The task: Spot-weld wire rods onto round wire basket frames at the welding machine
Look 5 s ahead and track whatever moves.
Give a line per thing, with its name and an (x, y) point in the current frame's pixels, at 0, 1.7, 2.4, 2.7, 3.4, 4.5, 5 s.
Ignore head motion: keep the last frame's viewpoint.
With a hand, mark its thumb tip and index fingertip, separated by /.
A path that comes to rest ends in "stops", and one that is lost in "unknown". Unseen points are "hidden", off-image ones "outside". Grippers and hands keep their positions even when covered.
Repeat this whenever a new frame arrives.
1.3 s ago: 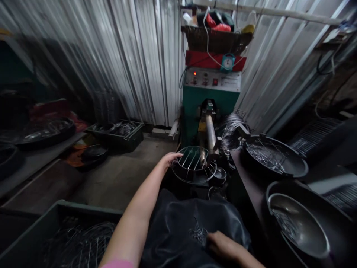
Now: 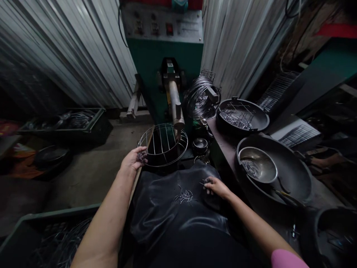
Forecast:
round wire basket frame: (163, 144) hidden (165, 139) (164, 137) stops
short bent wire rod: (203, 183) (199, 156) (182, 147) (180, 145) (181, 147) (181, 143) hidden
right hand: (204, 185)/(205, 184) (200, 158)/(199, 159) (182, 149)/(180, 150) (182, 148)/(180, 148) (183, 149)/(181, 149) (183, 144)/(181, 143) (183, 145)/(180, 142)

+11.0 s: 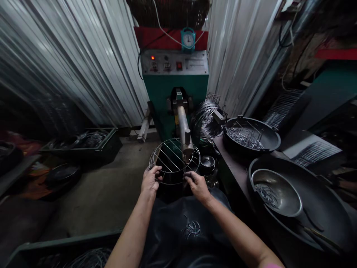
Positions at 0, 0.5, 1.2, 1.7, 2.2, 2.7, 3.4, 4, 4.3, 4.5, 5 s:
round wire basket frame: (175, 161) (177, 160) (178, 157) (177, 159) (177, 161) (174, 160) (179, 157) (179, 158) (179, 159) (181, 157) (184, 167)
left hand: (161, 167)/(155, 167) (164, 165)/(158, 164) (166, 161)/(160, 163) (166, 163)/(159, 165) (164, 164)/(157, 167) (165, 164)/(157, 165) (170, 161)/(161, 162) (170, 160)/(162, 163) (158, 157)/(156, 160) (169, 159)/(172, 146) unknown
right hand: (186, 177)/(183, 177) (189, 175)/(186, 175) (189, 169)/(187, 169) (217, 196)/(214, 194) (190, 174)/(187, 173) (184, 173)/(182, 175) (189, 171)/(186, 171) (189, 168)/(186, 169) (200, 179)/(198, 173) (218, 198)/(216, 195) (222, 205)/(219, 203)

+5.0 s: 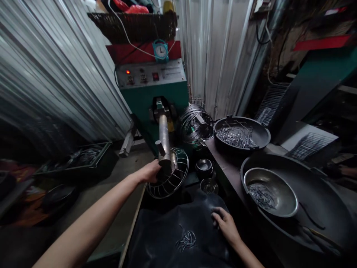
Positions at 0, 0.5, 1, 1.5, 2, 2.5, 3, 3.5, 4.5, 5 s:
round wire basket frame: (170, 176) (174, 184) (172, 186) (164, 194) (166, 193) (169, 192) (162, 191) (164, 191) (160, 187) (158, 185)
long-nose pliers: (318, 240) (318, 240) (318, 240) (330, 246) (313, 231) (265, 213) (194, 190) (197, 188) (194, 209) (189, 208)
right hand: (213, 212)/(211, 210) (201, 192)/(199, 189) (183, 184)/(182, 183) (338, 252)/(339, 246) (316, 237)/(320, 230) (268, 219)/(265, 212) (205, 191)/(205, 188) (207, 193)/(206, 190) (197, 208)/(198, 214) (189, 200)/(190, 210)

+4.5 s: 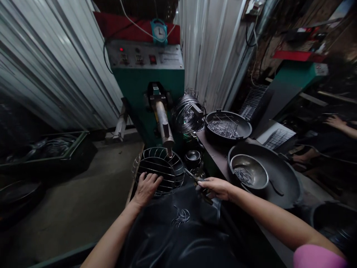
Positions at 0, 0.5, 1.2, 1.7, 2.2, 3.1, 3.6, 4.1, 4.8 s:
round wire basket frame: (158, 171) (156, 170) (154, 169) (154, 169) (154, 169) (161, 174) (165, 172) (170, 171) (170, 169)
long-nose pliers: (197, 182) (192, 182) (189, 181) (188, 182) (187, 179) (192, 178) (281, 207) (281, 198) (281, 200)
right hand: (197, 184)/(198, 189) (190, 178)/(191, 186) (188, 177)/(189, 185) (190, 179)/(189, 187) (187, 177)/(188, 184) (185, 177)/(188, 183) (264, 208)/(264, 210) (281, 208)/(280, 210) (176, 165)/(178, 169)

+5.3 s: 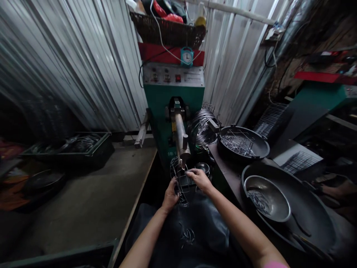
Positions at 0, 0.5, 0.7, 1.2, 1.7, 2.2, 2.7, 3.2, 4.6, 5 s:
left hand: (179, 191)/(177, 178) (181, 192)/(179, 179) (182, 191)/(180, 180) (184, 192)/(179, 182) (183, 190)/(177, 179) (183, 187)/(176, 179) (183, 183)/(176, 178) (182, 182)/(177, 177) (178, 176)/(178, 177) (174, 176)/(177, 177)
right hand: (186, 171)/(184, 174) (189, 180)/(190, 183) (186, 174)/(188, 177) (190, 182)/(191, 183) (189, 179)/(189, 179) (190, 185)/(191, 185) (190, 179)/(190, 180) (190, 183)/(189, 184) (189, 179)/(189, 180) (191, 181)/(189, 180)

